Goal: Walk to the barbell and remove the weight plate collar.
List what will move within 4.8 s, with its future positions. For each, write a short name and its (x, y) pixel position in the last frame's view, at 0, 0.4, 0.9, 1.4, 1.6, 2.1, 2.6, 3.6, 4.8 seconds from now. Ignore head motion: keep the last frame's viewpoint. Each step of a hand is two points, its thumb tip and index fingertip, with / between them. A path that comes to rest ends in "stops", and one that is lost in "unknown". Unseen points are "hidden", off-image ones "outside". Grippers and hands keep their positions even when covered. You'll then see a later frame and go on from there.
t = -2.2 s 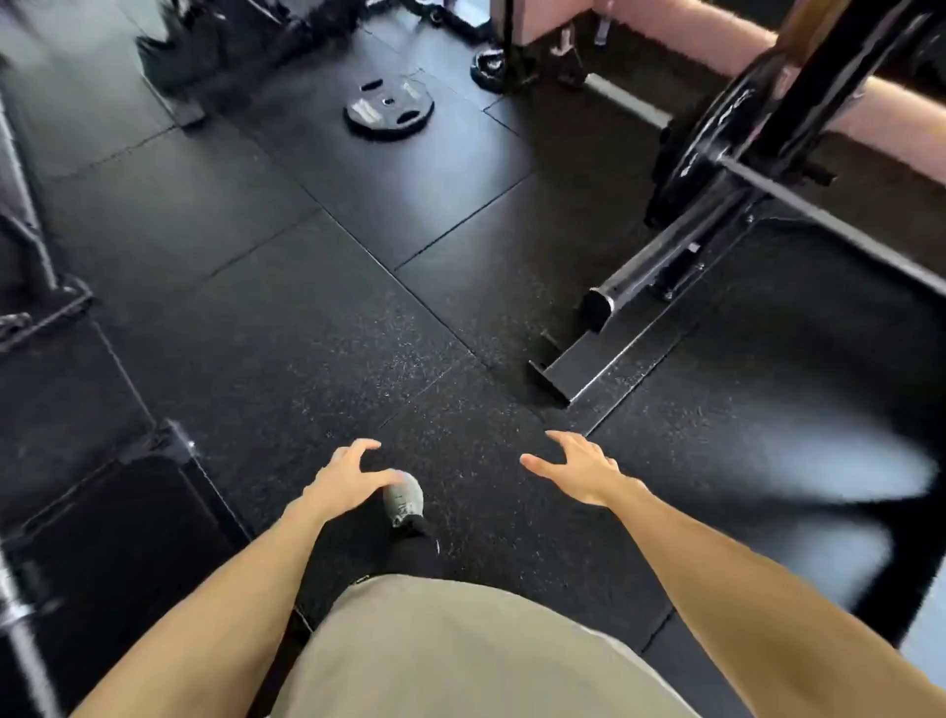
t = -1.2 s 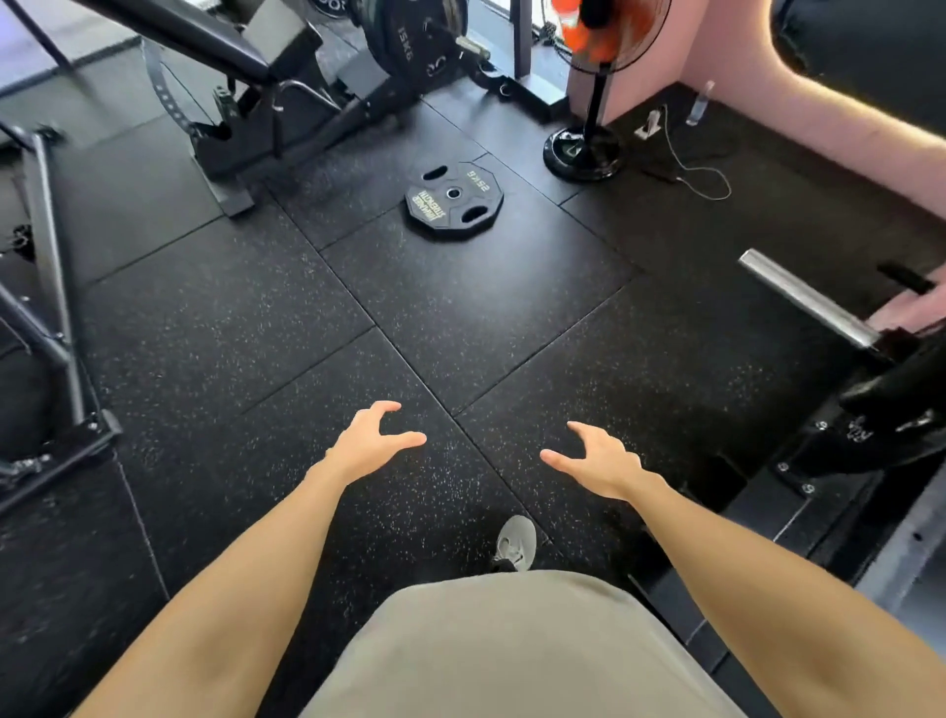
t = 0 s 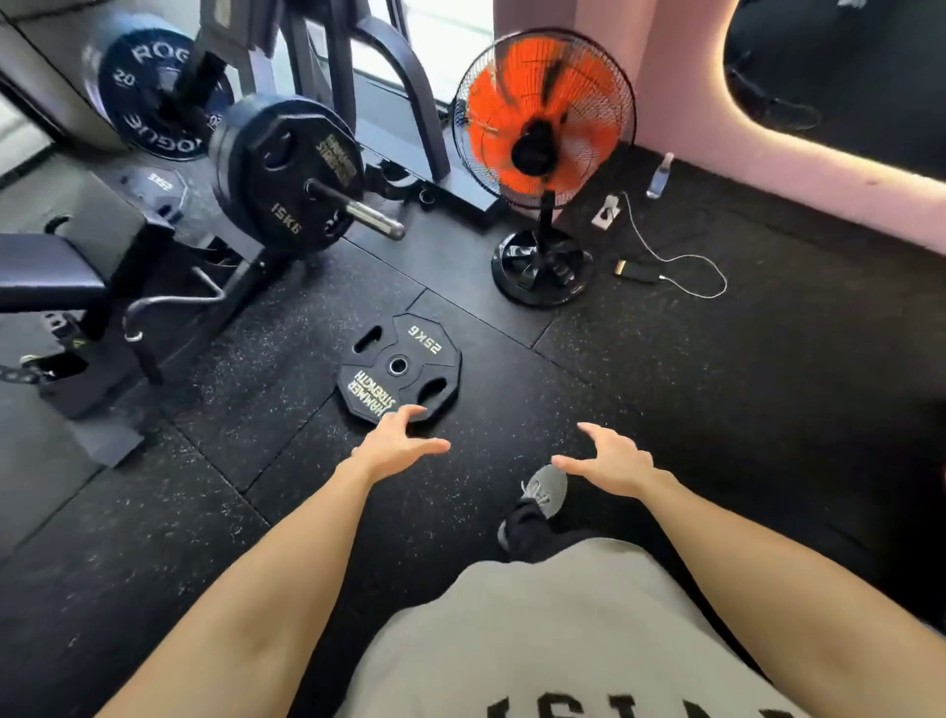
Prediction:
left hand: (450, 441)/(425, 410) (521, 290)/(507, 274) (618, 248)/(632, 250) (675, 360)/(714, 368) (723, 380)/(770, 389) outside outside outside outside
right hand: (553, 456)/(580, 421) (605, 316)/(638, 310) (654, 333)/(696, 371) (622, 451)/(650, 516) (651, 486)/(680, 553) outside outside outside outside

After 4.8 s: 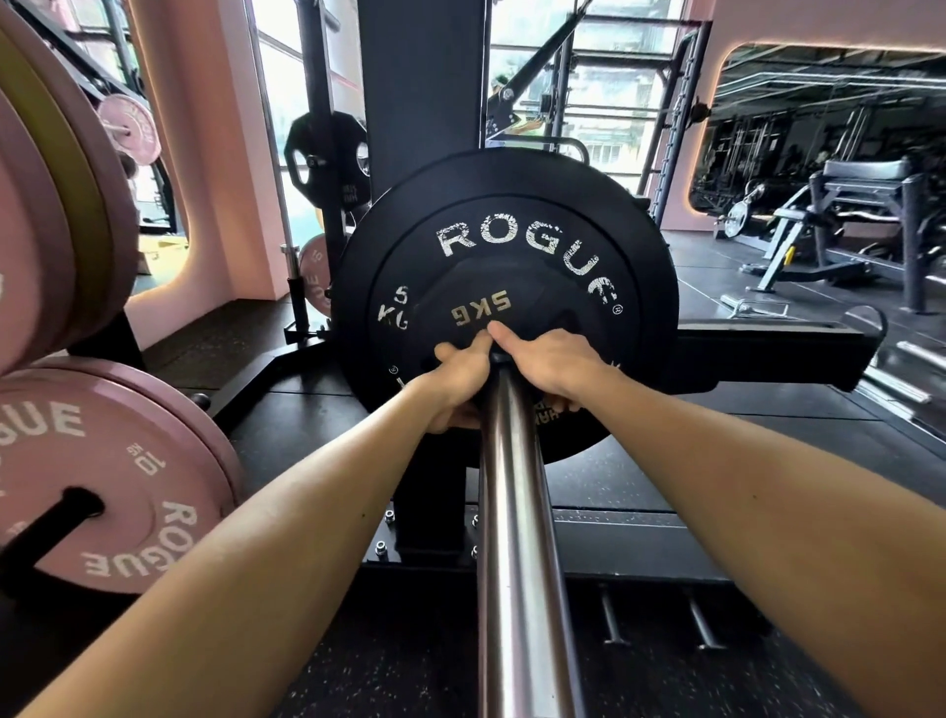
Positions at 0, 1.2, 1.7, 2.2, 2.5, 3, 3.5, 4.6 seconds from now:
black barbell collar: (503, 360) (517, 390) (551, 634) outside outside (842, 293) (752, 300) (733, 313)
left hand: (488, 324)/(460, 349) (502, 357)/(464, 386) (525, 556)/(473, 578) unknown
right hand: (489, 321)/(530, 372) (559, 372)/(560, 416) (630, 578)/(621, 663) outside outside (917, 279)/(904, 292) (795, 301)/(796, 303) (828, 396)/(821, 375)

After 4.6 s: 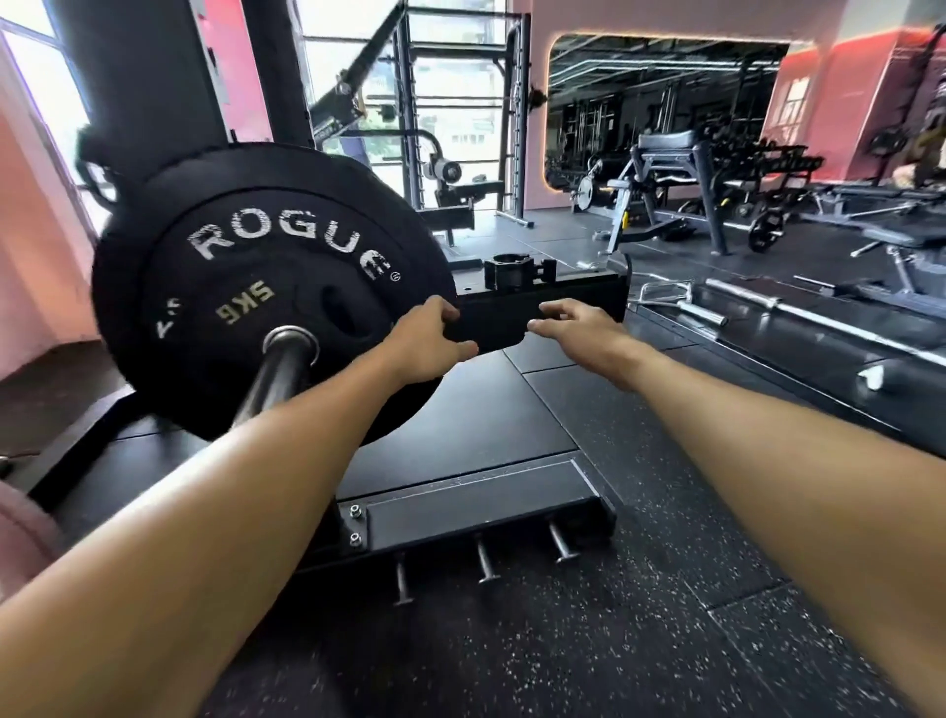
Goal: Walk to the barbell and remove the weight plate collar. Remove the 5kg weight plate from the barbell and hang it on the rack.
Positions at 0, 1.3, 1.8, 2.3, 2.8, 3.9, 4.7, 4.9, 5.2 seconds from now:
black 5kg Hammer Strength plate: (288, 345) (298, 344) (290, 368) (241, 490) outside hidden hidden hidden hidden
left hand: (478, 343)/(455, 312) (236, 374)/(196, 366) (194, 376)/(175, 353) (101, 513)/(88, 494) outside unknown
right hand: (530, 321)/(538, 307) (351, 313)/(379, 291) (356, 369)/(381, 352) (367, 490)/(363, 460) (361, 703)/(365, 674) unknown

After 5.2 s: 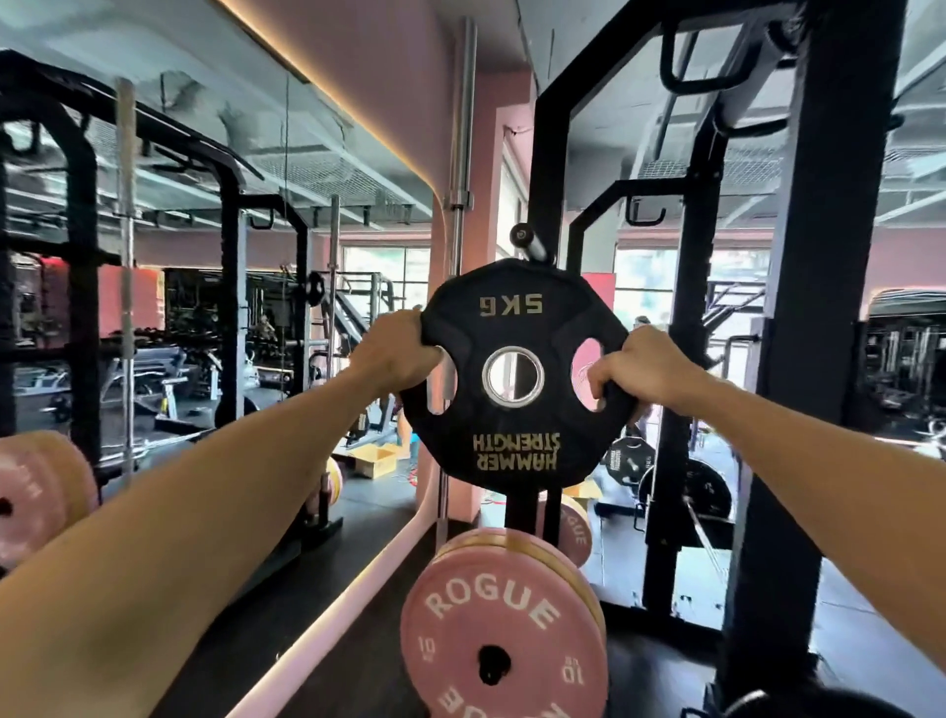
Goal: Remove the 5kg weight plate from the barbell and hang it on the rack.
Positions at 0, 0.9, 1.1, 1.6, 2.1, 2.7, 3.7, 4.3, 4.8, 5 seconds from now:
black 5kg Hammer Strength plate: (513, 376) (512, 239) (521, 235) (533, 248) (540, 258) stops
left hand: (434, 354)/(420, 355) (466, 232)/(455, 229) (475, 228)/(466, 225) (495, 241)/(487, 237) (501, 248)/(495, 238) (503, 286)/(492, 286) (635, 373)/(608, 352) (886, 440)/(816, 405) (920, 457)/(876, 434) (937, 500)/(887, 472)
right hand: (599, 399)/(614, 401) (566, 252)/(569, 247) (571, 246)/(573, 243) (573, 251)/(581, 250) (578, 263)/(582, 264) (567, 287)/(584, 302) (738, 368)/(751, 355) outside outside outside

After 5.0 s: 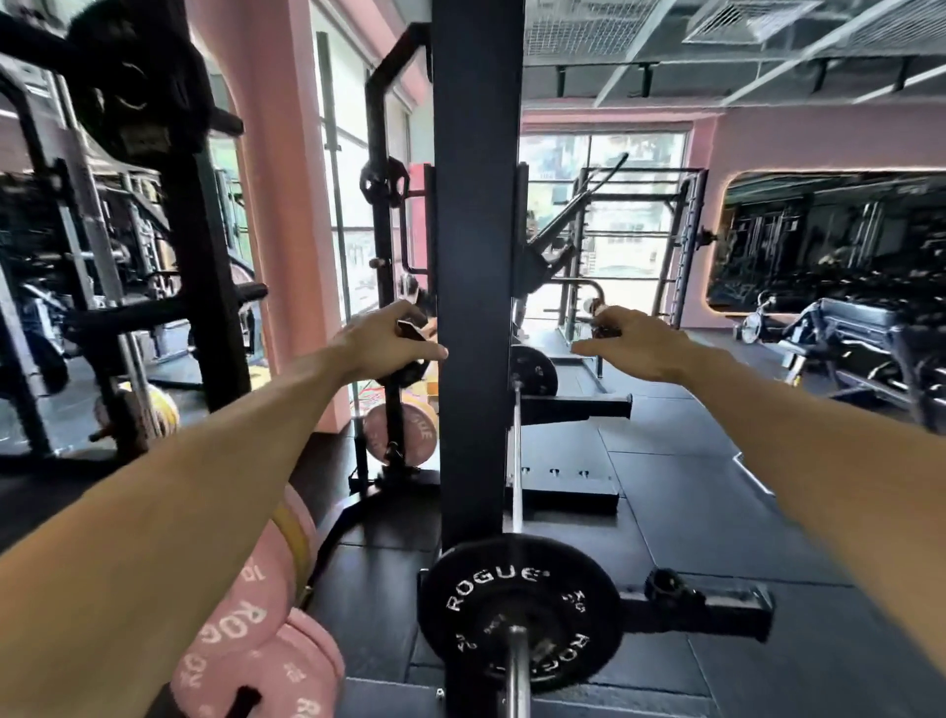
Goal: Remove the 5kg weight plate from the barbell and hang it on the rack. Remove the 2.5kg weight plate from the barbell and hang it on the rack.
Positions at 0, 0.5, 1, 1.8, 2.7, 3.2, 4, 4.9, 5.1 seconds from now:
small black 2.5kg Hammer Strength plate: (517, 634) (517, 634) (517, 634) (518, 636) (518, 688) outside outside (295, 122) (217, 113)
left hand: (446, 345)/(428, 321) (465, 561)/(449, 522) (481, 623)/(467, 587) (489, 647)/(471, 620) (473, 686)/(480, 664) outside outside (108, 101)/(126, 89) (69, 91)/(96, 91)
right hand: (565, 343)/(586, 325) (583, 547)/(601, 512) (558, 591)/(568, 566) (548, 639)/(567, 626) (559, 683)/(560, 667) outside outside (569, 115)/(594, 163) (409, 106)/(440, 138)

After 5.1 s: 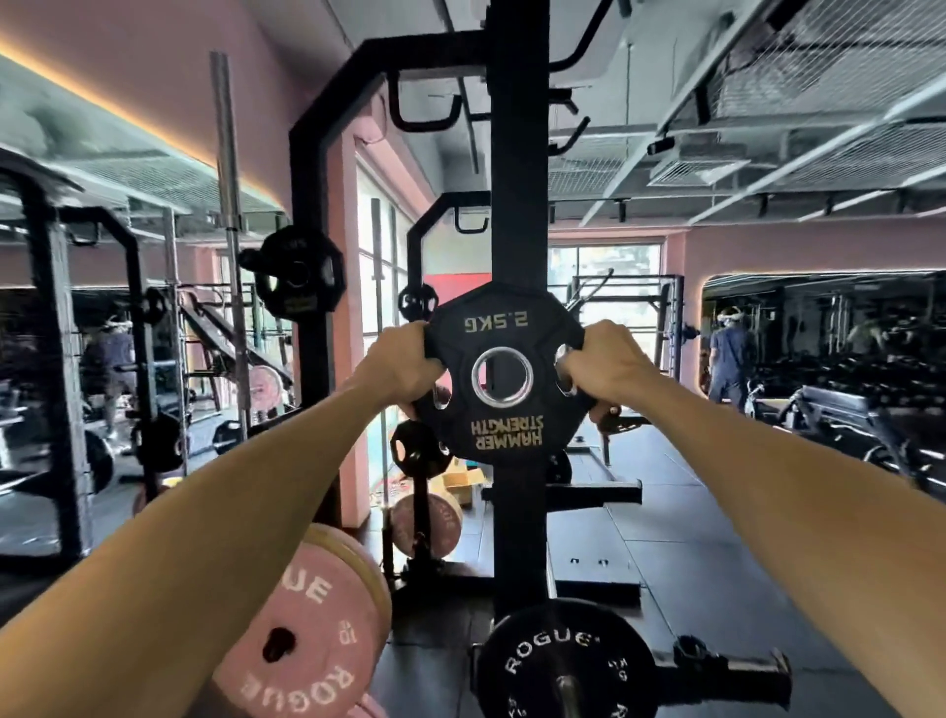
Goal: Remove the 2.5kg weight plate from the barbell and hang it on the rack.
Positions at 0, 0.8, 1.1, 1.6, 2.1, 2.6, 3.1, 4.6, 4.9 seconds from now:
small black 2.5kg Hammer Strength plate: (503, 375) (246, 335) (209, 307) (241, 261) (284, 267) (301, 271) (292, 273) stops
left hand: (430, 357)/(432, 353) (204, 320)/(203, 322) (179, 297)/(174, 289) (211, 255)/(210, 238) (255, 261)/(245, 242) (274, 263)/(268, 247) (270, 329)/(272, 306) (433, 389)/(418, 352) (480, 413)/(458, 375)
right hand: (559, 367)/(568, 375) (290, 335)/(298, 339) (252, 313)/(257, 318) (278, 264)/(283, 267) (305, 254)/(326, 247) (322, 261)/(340, 249) (317, 316)/(335, 290) (518, 387)/(535, 347) (587, 417)/(598, 373)

